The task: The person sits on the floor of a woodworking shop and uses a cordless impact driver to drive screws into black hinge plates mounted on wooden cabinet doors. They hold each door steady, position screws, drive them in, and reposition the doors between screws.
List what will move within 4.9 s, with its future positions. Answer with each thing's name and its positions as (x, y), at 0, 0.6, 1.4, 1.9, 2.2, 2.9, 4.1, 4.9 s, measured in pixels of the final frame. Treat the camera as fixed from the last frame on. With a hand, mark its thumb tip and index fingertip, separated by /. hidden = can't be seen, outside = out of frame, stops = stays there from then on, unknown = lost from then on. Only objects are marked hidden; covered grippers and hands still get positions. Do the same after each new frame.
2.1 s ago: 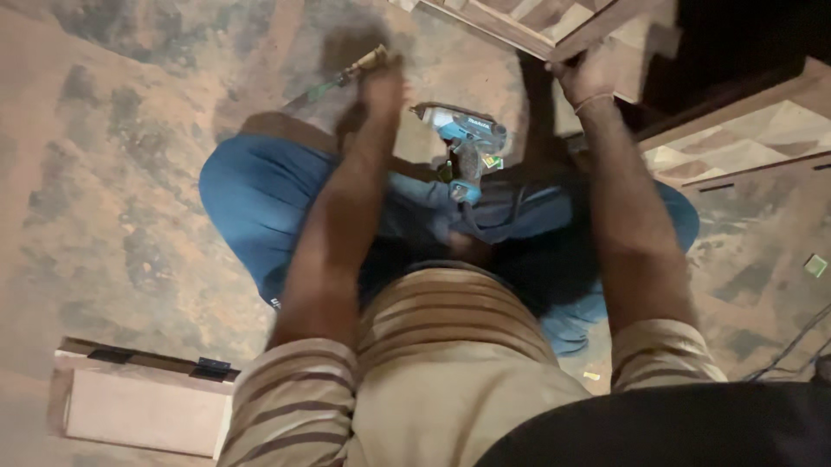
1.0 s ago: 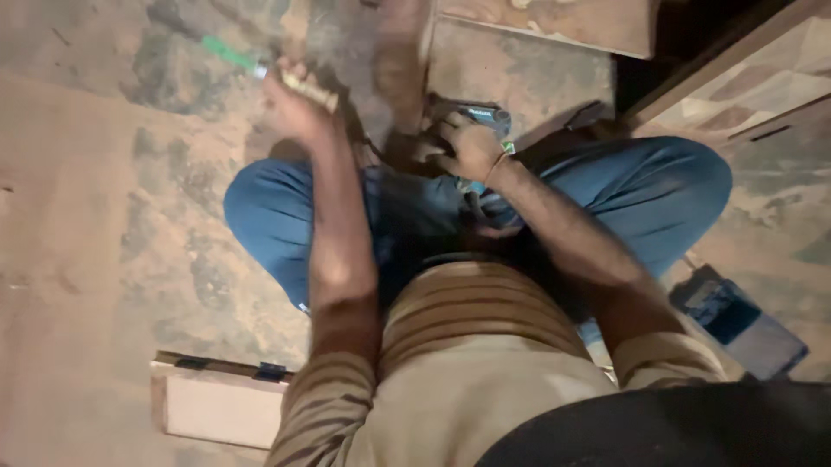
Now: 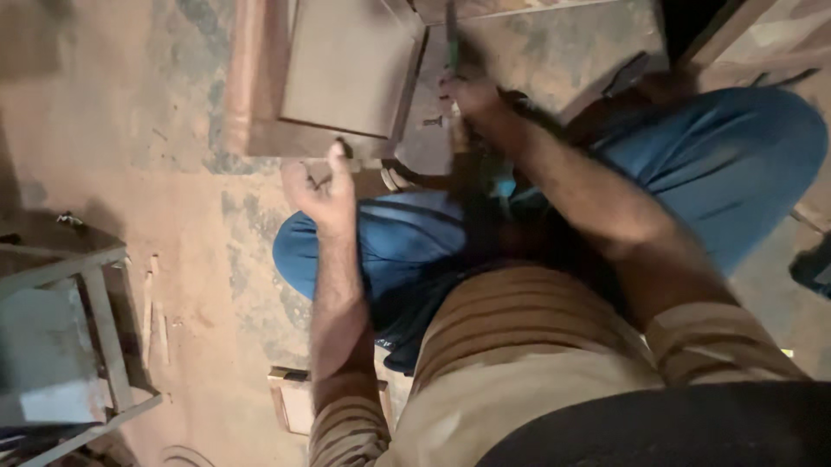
green chisel with wooden handle: (453, 73) (411, 73) (399, 88) (402, 78) (401, 79) (397, 86) (393, 91) (391, 91)
blue Makita impact driver: (509, 130) (509, 130) (509, 130) (494, 131) (488, 115) outside (496, 15) (495, 14)
wooden cabinet door with black hinges: (335, 62) (269, 12) stops
left hand: (334, 146)/(300, 144) (302, 99)/(281, 101) (407, 112)/(397, 115) (396, 90)/(408, 108) (395, 87)/(401, 109) (391, 99)/(397, 126) (387, 103)/(395, 135) (384, 102)/(393, 134)
right hand: (436, 62)/(431, 62) (392, 62)/(383, 63) (407, 76)/(412, 70) (469, 147)/(506, 149) (461, 115)/(458, 118) outside/(503, 7) (470, 35)/(470, 42) (470, 42)/(467, 40)

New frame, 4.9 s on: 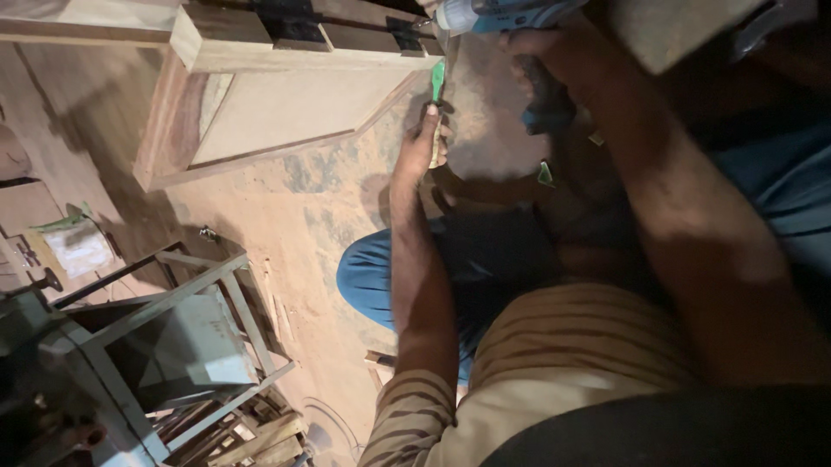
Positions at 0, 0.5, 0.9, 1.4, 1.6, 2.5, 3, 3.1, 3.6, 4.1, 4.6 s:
blue Makita impact driver: (530, 18) (535, 15) (537, 1) outside outside outside outside outside outside (565, 74) (542, 94)
left hand: (430, 109)/(447, 136) (429, 106)/(445, 133) (438, 96)/(445, 101) (439, 97)/(452, 115) (438, 99)/(452, 122) (437, 98)/(451, 126) (438, 99)/(452, 126) (437, 99)/(452, 126) (439, 96)/(450, 125) (436, 98)/(445, 105) (443, 93)/(455, 114)
right hand: (508, 47)/(505, 41) (510, 43)/(507, 35) (521, 17)/(518, 8) (464, 10)/outside (439, 24)/(428, 2) (432, 23)/(430, 22) (429, 23)/(440, 40) (434, 23)/(442, 40) outside (537, 95)/(523, 81) (511, 104)/(513, 102)

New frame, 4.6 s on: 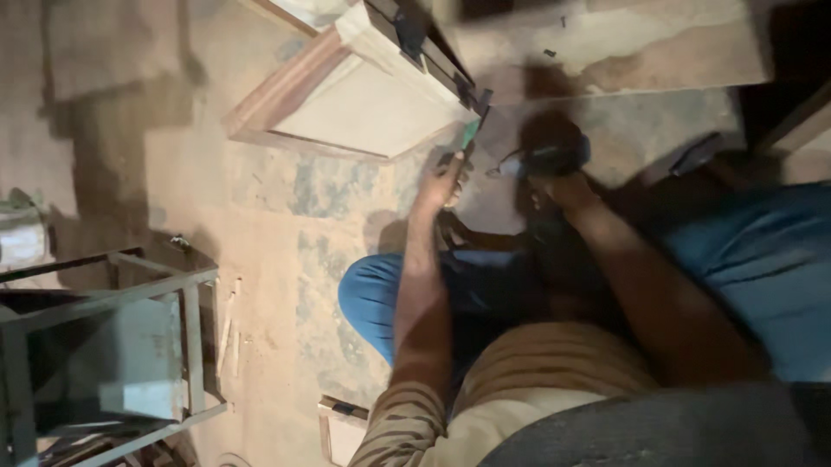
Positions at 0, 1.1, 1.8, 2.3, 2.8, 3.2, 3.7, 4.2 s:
blue Makita impact driver: (548, 165) (578, 23) (555, 28) (553, 17) (544, 23) (573, 44) (550, 31) (543, 33)
right hand: (519, 170)/(519, 170) (541, 78)/(544, 83) (526, 74)/(526, 79) (530, 70)/(519, 45) (518, 70)/(511, 57) (543, 85)/(540, 85) (528, 58)/(516, 44) (515, 65)/(509, 51)

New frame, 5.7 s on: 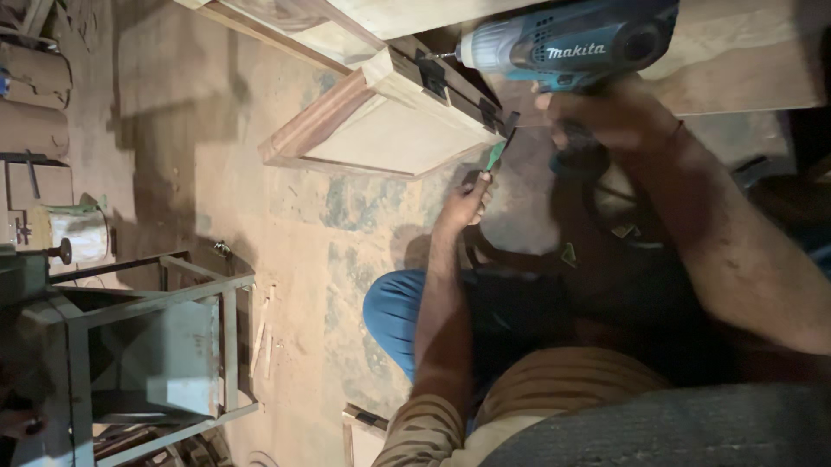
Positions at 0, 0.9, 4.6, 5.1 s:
blue Makita impact driver: (576, 64) (574, 60) (585, 186) (585, 186)
left hand: (487, 174)/(487, 199) (487, 174)/(487, 200) (501, 176)/(498, 196) (491, 173)/(489, 175)
right hand: (545, 108)/(542, 99) (544, 105)/(544, 93) (513, 173)/(513, 164) (511, 168)/(510, 155)

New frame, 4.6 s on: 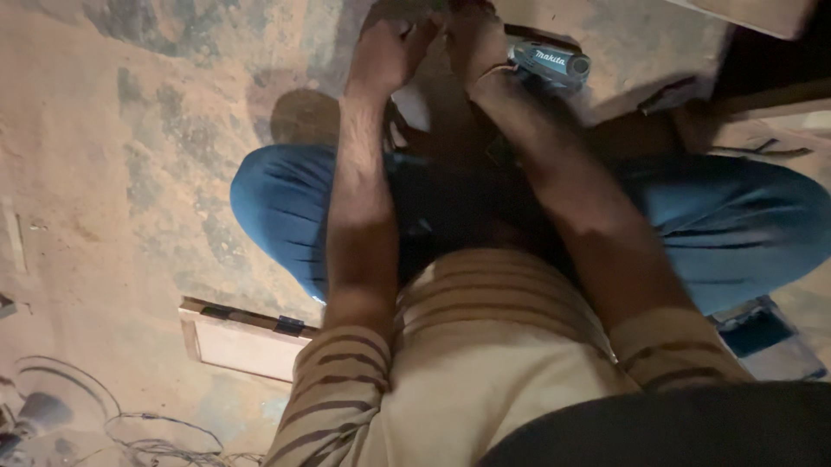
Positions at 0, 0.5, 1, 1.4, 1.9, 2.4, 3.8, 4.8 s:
green chisel with wooden handle: (418, 18) outside (417, 1) (408, 3) (397, 5) (396, 2) (382, 8) (388, 11)
blue Makita impact driver: (545, 69) (545, 69) (545, 69) (545, 69) (557, 64) (504, 72) outside outside
left hand: (431, 22)/(416, 50) (425, 13)/(412, 14) (404, 18)/(396, 24) (405, 24)/outside (387, 23)/(374, 61) (387, 20)/(372, 57) (373, 27)/(360, 62) (380, 29)/(365, 64)
right hand: (443, 21)/(444, 5) (443, 12)/outside outside outside (534, 4)/outside (494, 76)/(503, 68) outside outside

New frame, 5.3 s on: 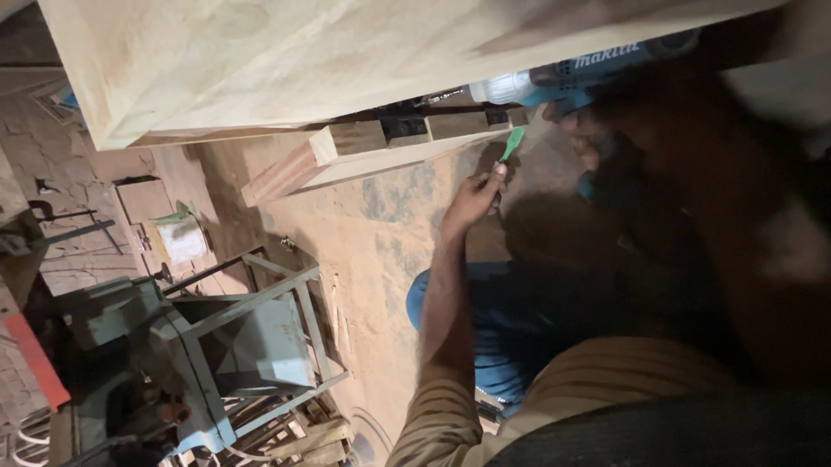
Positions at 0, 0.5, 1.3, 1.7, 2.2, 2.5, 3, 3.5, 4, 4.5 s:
blue Makita impact driver: (601, 73) (598, 92) (587, 102) (579, 107) (571, 108) (577, 114) (556, 100) (558, 101) (560, 84) (564, 76)
right hand: (569, 128)/(565, 110) (564, 141)/(558, 134) (566, 146)/(562, 136) (563, 150)/(561, 139) (556, 142)/(556, 137) (560, 142)/(552, 118) (536, 135)/(541, 130) (539, 138)/(545, 134) (552, 116)/(562, 101) (566, 115)/(566, 102)

